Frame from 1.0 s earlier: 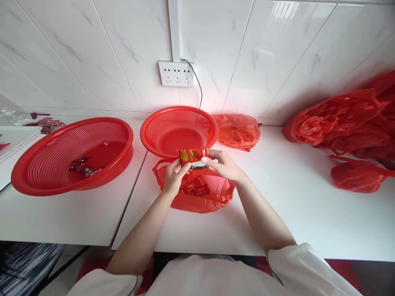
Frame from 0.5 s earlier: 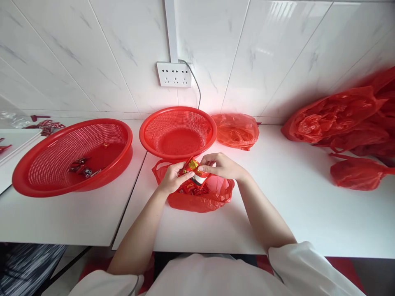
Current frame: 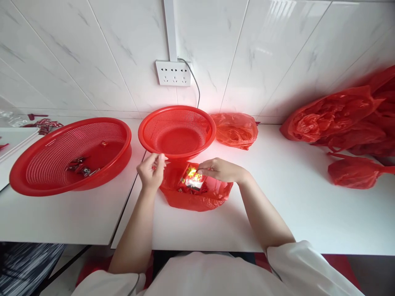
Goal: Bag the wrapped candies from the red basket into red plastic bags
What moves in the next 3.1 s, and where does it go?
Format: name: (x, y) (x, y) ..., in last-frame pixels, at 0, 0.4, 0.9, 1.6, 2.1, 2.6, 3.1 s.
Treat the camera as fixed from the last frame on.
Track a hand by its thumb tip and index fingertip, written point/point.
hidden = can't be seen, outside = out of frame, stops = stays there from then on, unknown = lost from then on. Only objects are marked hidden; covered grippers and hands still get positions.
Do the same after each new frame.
red plastic bag: (196, 191) (191, 190) (205, 184) (212, 196) (206, 191) (216, 208) (212, 201)
red and gold candy packet: (193, 176) (184, 192) hidden hidden hidden hidden hidden
left hand: (162, 156)/(167, 160) (166, 164)/(160, 164) (141, 159)/(144, 163) (225, 148)/(219, 162) (206, 147)/(218, 151) (216, 178)/(219, 181) (199, 174)/(211, 158)
right hand: (199, 172)/(202, 177) (211, 181)/(205, 177) (265, 159)/(262, 161) (231, 157)/(216, 144) (240, 158)/(239, 157) (231, 165)/(215, 154) (223, 163)/(220, 152)

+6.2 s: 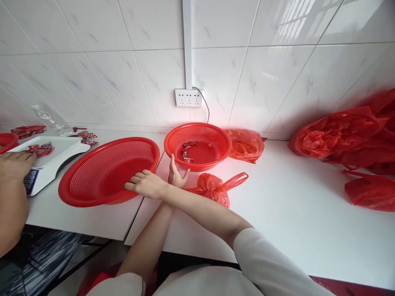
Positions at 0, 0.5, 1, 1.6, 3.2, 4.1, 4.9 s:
red plastic bag: (212, 190) (212, 190) (292, 194) (347, 184) stops
red plastic bag: (246, 146) (246, 146) (246, 146) (246, 142) (267, 142) (218, 185) (213, 197)
left hand: (189, 170)/(178, 158) (185, 167)/(171, 153) (183, 167)/(167, 153) (182, 167)/(167, 152) (182, 164)/(169, 150) (182, 182)/(183, 189) (211, 196)/(213, 196)
right hand: (136, 185)/(130, 187) (177, 190)/(173, 174) (303, 183)/(291, 181) (240, 146)/(242, 144) (277, 124)/(277, 133) (258, 181)/(251, 169) (225, 201)/(221, 200)

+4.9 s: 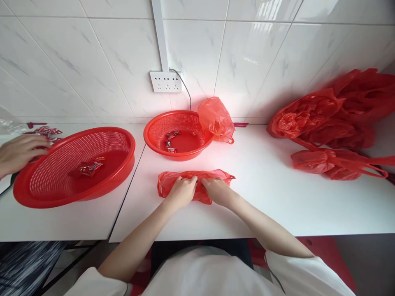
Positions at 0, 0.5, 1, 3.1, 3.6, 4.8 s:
red plastic bag: (196, 185) (201, 181) (194, 186) (184, 183) stops
red plastic basket: (178, 134) (178, 134) (178, 134) (182, 120) (169, 116) (182, 118)
dark wrapped candy: hidden hidden hidden (180, 152) (190, 158) hidden
dark wrapped candy: hidden hidden hidden (165, 142) (165, 142) (174, 147)
left hand: (195, 185)/(197, 184) (191, 192)/(182, 173) (181, 194)/(180, 176) (175, 163)/(184, 164) (170, 159)/(177, 154) (178, 164)/(180, 163)
right hand: (209, 188)/(205, 187) (225, 178)/(215, 169) unknown

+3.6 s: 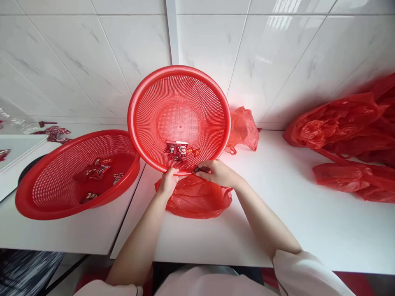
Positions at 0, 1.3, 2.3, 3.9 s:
red plastic basket: (180, 122) (193, 124) (175, 120) hidden
dark wrapped candy: (201, 170) hidden (202, 203) (202, 203)
dark wrapped candy: (173, 155) (185, 158) (197, 188) (197, 188)
left hand: (179, 168)/(186, 164) (188, 174)/(189, 174) (181, 168)/(185, 164) unknown
right hand: (199, 174)/(196, 174) (188, 188)/(184, 160) (197, 183)/(197, 185) (196, 176)/(193, 166)

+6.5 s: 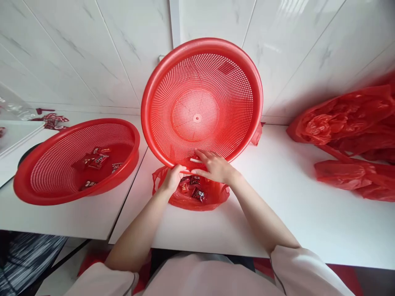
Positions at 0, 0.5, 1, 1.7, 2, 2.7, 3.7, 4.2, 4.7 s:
red plastic bag: (194, 192) (194, 192) (194, 192) (194, 192) (194, 192) (194, 192) (194, 192) (194, 192) (185, 194)
red plastic basket: (78, 161) (78, 161) (78, 161) (78, 161) (78, 161) (75, 165) hidden hidden (178, 130)
red plastic basket: (201, 107) (185, 105) (184, 104) (164, 95) (172, 98) outside hidden (59, 179) (52, 171)
red and white candy packet: (197, 158) (199, 161) (194, 187) (195, 177) (194, 177) (194, 177) (194, 177) (194, 177) hidden
left hand: (186, 166)/(189, 164) (178, 162)/(181, 163) (179, 162)/(184, 159) (171, 158)/(174, 154) (168, 155)/(174, 153) (96, 194)/(67, 194) unknown
right hand: (194, 172)/(194, 152) (200, 162)/(197, 165) (194, 188)/(193, 186) (196, 175)/(191, 164) (210, 152)/(211, 139) (271, 134)/(294, 117) (169, 200)/(170, 177) (111, 188)/(120, 171) (181, 187)/(177, 170)

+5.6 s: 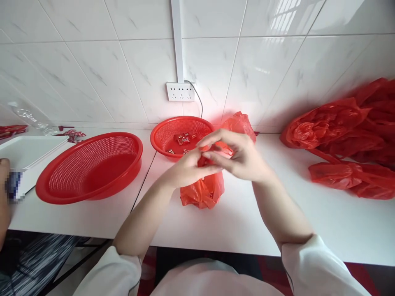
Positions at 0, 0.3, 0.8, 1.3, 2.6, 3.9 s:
red plastic bag: (202, 186) (202, 184) (195, 178) (204, 182) (209, 182) (315, 171)
right hand: (210, 152)/(204, 144) (217, 149)/(209, 142) (218, 173)/(215, 173) (213, 151)/(209, 147) (209, 186)/(207, 165) unknown

